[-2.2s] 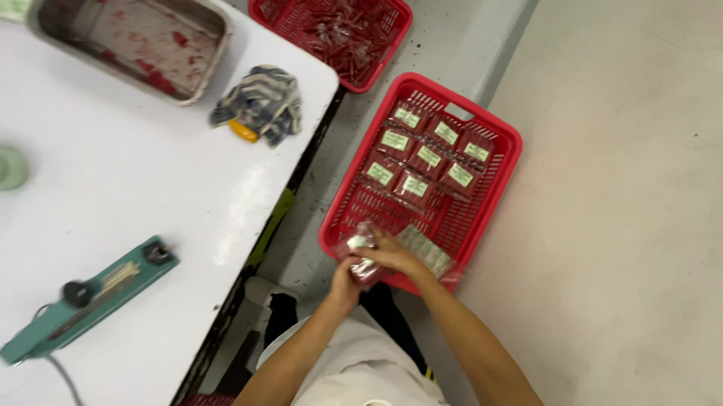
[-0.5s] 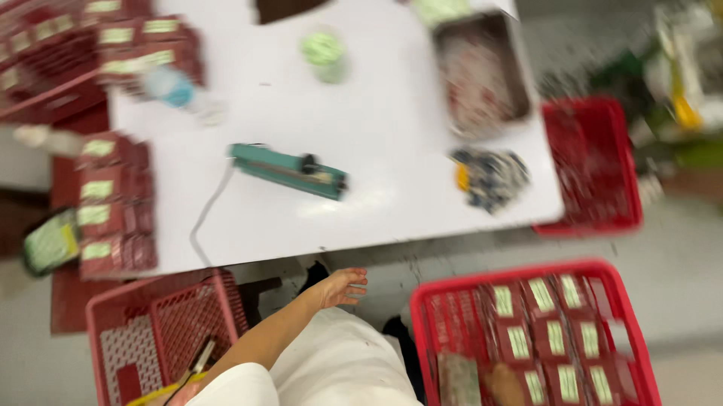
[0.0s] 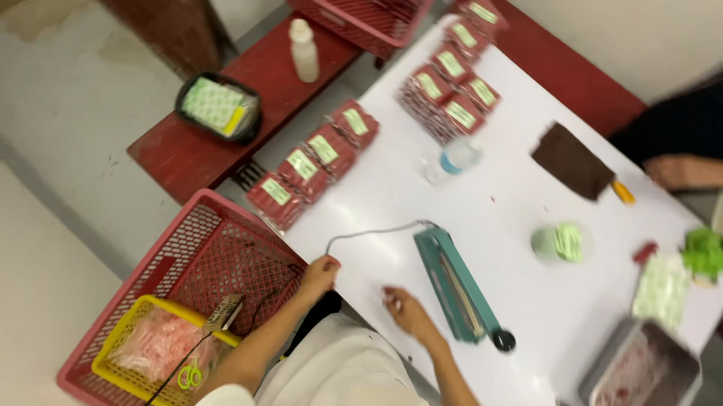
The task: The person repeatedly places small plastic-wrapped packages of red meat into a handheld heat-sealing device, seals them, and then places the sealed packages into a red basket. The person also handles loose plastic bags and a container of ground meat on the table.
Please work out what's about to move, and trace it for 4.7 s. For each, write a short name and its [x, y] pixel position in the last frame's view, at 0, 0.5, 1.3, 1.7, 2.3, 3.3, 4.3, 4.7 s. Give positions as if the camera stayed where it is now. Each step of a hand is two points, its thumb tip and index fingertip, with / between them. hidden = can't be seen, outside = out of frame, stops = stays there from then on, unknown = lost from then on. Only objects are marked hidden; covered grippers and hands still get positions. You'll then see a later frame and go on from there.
labelled red sausage packet: [354, 123] [358, 122] [398, 181] [413, 194] [371, 253] [351, 281] [427, 315] [437, 332]
stack of red sausage packets: [277, 198] [281, 202] [299, 204] [301, 195] stops
stack of red sausage packets: [303, 171] [308, 175] [333, 190] stops
stack of red sausage packets: [328, 151] [334, 151] [366, 188] [374, 191] stops
small green paper label: hidden hidden [331, 134] [331, 134] [331, 134] [372, 154] hidden hidden
left hand: [337, 266]/[340, 267] [272, 183]/[249, 198] [311, 178]/[286, 173] [315, 188]/[280, 166] [369, 247]/[370, 241] [348, 290]/[355, 277] [418, 323]/[431, 328] [417, 307]/[405, 282]
right hand: [388, 300]/[384, 289] [349, 104]/[368, 106] [386, 159]/[409, 175] [406, 195]/[436, 191] [369, 244]/[384, 249] [381, 164]/[385, 150] [489, 293]/[492, 267] [442, 331]/[439, 330]

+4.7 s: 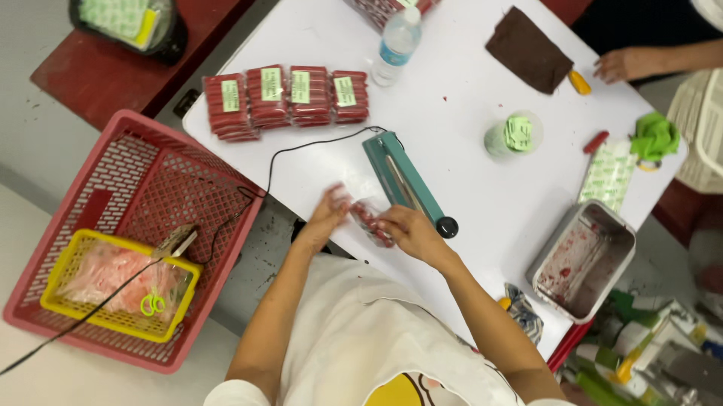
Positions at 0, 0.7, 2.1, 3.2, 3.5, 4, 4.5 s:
labelled red sausage packet: [372, 223] [384, 212] [382, 191] [360, 199] [333, 181] [325, 177] [319, 171]
labelled red sausage packet: [349, 95] [349, 95] [349, 95] [349, 95] [349, 95] [351, 98] [394, 163]
left hand: [352, 202]/[344, 183] [381, 197]/[378, 196] [386, 169]/[382, 171] [364, 188]/[369, 180] [328, 157]/[335, 159] [320, 168]/[309, 159] [370, 165]/[407, 193]
right hand: [378, 223]/[376, 223] [420, 189]/[432, 194] [416, 199]/[422, 212] [366, 195]/[381, 190] [343, 184]/[351, 172] [343, 102]/[374, 99] [397, 176]/[408, 169]

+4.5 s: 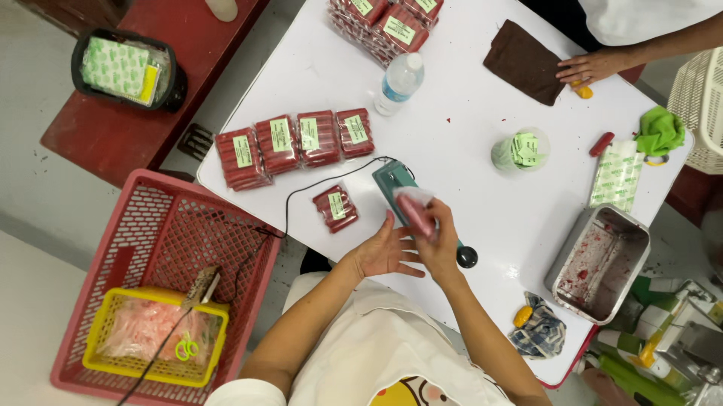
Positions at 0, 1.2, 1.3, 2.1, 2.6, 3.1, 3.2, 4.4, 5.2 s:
labelled red sausage packet: [415, 212] [406, 219] [405, 218] [399, 218] [391, 232] [344, 221] [339, 215] [330, 208] [330, 208]
labelled red sausage packet: [355, 132] [355, 132] [355, 132] [355, 132] [355, 132] [355, 132] [355, 132] [404, 246] [400, 218]
left hand: [390, 211]/[426, 230] [401, 209]/[398, 205] [400, 204]/[396, 201] [393, 205]/[388, 207] [387, 229]/[382, 220] [331, 206]/[327, 208] [332, 204]/[327, 207] [397, 232]/[403, 223] [404, 214]/[396, 205]
right hand: [418, 222]/[428, 216] [438, 224]/[447, 232] [436, 228]/[445, 233] [436, 226]/[439, 231] [440, 225]/[445, 218] [358, 220]/[354, 201] [362, 199]/[359, 182] [406, 239]/[414, 226] [430, 225]/[443, 227]

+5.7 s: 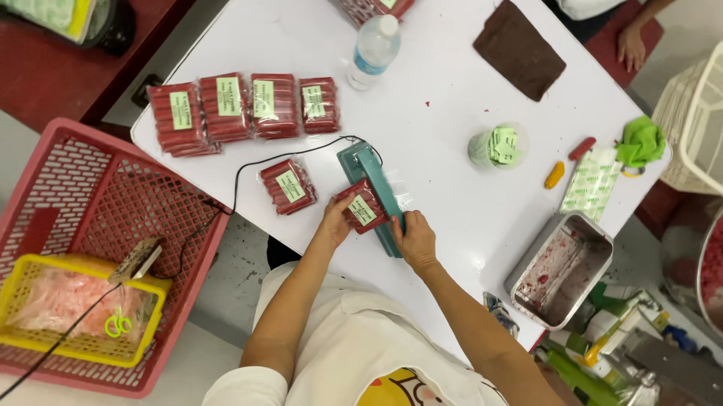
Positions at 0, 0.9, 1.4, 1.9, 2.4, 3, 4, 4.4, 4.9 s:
labelled red sausage packet: [361, 208] [343, 227] [286, 188] [298, 189] [288, 183] stops
labelled red sausage packet: [319, 104] [319, 104] [319, 104] [333, 107] [325, 221] [332, 255] [363, 205] [360, 201] [336, 228]
left hand: [357, 191]/[352, 190] [346, 216]/[343, 205] [294, 191]/[269, 187] [294, 190]/[264, 181] [325, 186]/[364, 211] [335, 239]/[338, 231] [366, 190]/[360, 186] [364, 187]/[357, 180] [335, 207]/[333, 203]
right hand: [393, 219]/[403, 221] [345, 219]/[358, 211] [305, 195]/[308, 176] [322, 112]/[353, 99] [351, 241]/[327, 229] [415, 213]/[418, 204] [397, 215]/[402, 224] [397, 208]/[401, 217] [338, 224]/[352, 203]

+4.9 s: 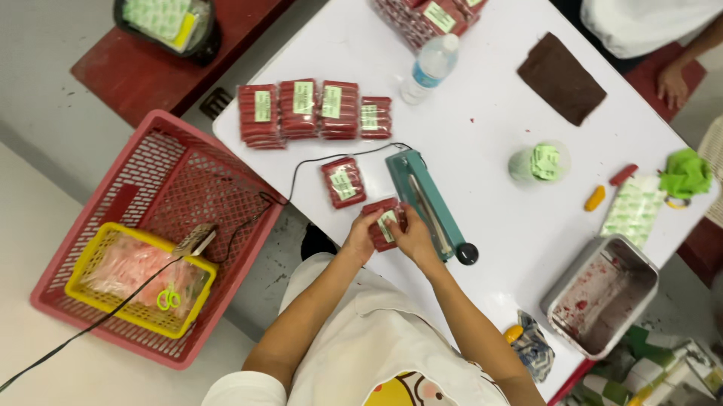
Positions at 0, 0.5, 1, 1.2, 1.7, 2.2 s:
labelled red sausage packet: [384, 224] [351, 187] [345, 182] stops
labelled red sausage packet: [375, 117] [375, 117] [382, 120] [390, 114] [416, 222] [394, 241]
left hand: [386, 205]/[383, 202] [355, 192]/[328, 180] [328, 179]/[318, 166] [347, 168]/[351, 170] [433, 206]/[429, 191] [393, 226]/[394, 220]
right hand: [386, 221]/[399, 205] [378, 170]/[382, 155] [372, 124]/[385, 126] [392, 126]/[404, 139] [431, 200]/[440, 191] [432, 217]/[426, 213]

